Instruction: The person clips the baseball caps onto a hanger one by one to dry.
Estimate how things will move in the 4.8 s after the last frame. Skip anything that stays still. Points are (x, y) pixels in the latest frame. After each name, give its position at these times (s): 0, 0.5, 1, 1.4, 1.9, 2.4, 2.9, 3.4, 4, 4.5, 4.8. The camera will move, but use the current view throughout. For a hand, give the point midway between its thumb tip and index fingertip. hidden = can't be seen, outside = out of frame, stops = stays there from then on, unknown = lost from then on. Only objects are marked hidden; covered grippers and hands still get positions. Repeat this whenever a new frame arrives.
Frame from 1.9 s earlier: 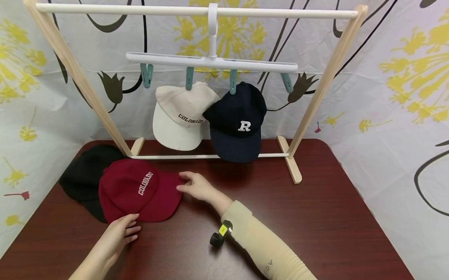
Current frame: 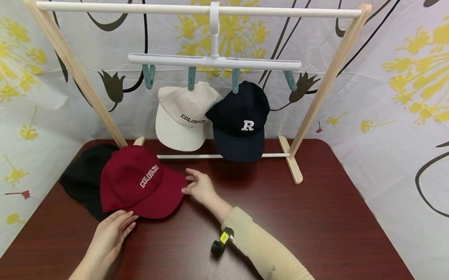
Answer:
maroon Colorado baseball cap: (141, 182) (142, 178) (141, 178) (139, 176) (141, 177) (132, 177) (126, 173) (128, 171) (138, 166) (147, 163) (155, 163)
left hand: (134, 211) (137, 206) (138, 208) (136, 205) (135, 204) (125, 208) (120, 203) (121, 200) (128, 195) (134, 191) (140, 188)
right hand: (188, 179) (189, 180) (189, 180) (188, 180) (187, 176) (180, 177) (175, 174) (178, 173) (188, 169) (196, 171) (201, 174)

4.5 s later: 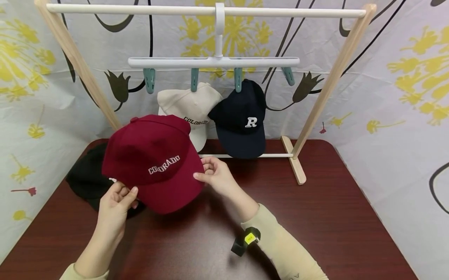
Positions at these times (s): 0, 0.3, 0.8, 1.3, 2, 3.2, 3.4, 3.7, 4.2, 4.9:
maroon Colorado baseball cap: (152, 162) (160, 162) (172, 159) (185, 157) (202, 153) (226, 139) (231, 137) (238, 135) (250, 130) (272, 128)
left hand: (139, 190) (145, 187) (157, 180) (165, 178) (181, 168) (202, 151) (206, 148) (213, 146) (227, 146) (248, 146)
right hand: (200, 170) (205, 173) (216, 172) (226, 172) (239, 172) (259, 164) (262, 163) (269, 160) (282, 152) (303, 145)

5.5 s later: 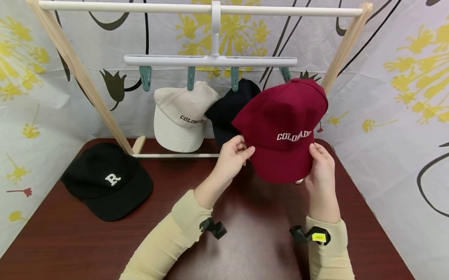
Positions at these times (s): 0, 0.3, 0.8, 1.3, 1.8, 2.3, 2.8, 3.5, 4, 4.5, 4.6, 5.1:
left hand: (258, 149) (259, 150) (262, 150) (261, 150) (262, 150) (262, 146) (256, 138) (257, 116) (265, 99) (272, 87) (271, 85) (273, 78)

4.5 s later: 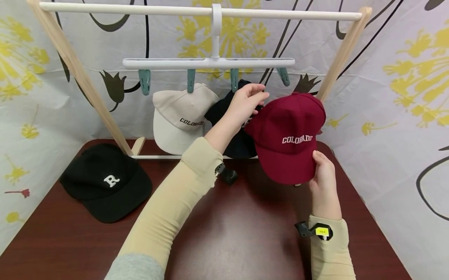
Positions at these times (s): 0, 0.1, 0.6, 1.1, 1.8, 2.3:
left hand: (271, 89) (271, 87) (273, 80) (279, 75) (284, 77) unknown

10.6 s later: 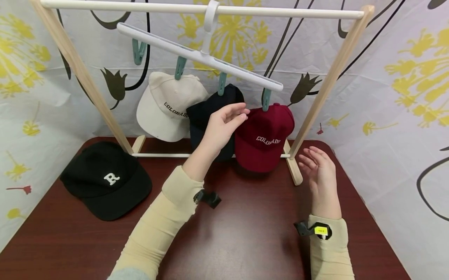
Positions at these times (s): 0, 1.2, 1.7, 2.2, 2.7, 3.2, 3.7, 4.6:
left hand: (250, 110) (192, 129) (156, 139) (133, 151) (107, 162) (72, 175) (65, 183) (75, 187)
right hand: (315, 148) (302, 146) (284, 149) (259, 158) (236, 159) (211, 156) (192, 157) (171, 162)

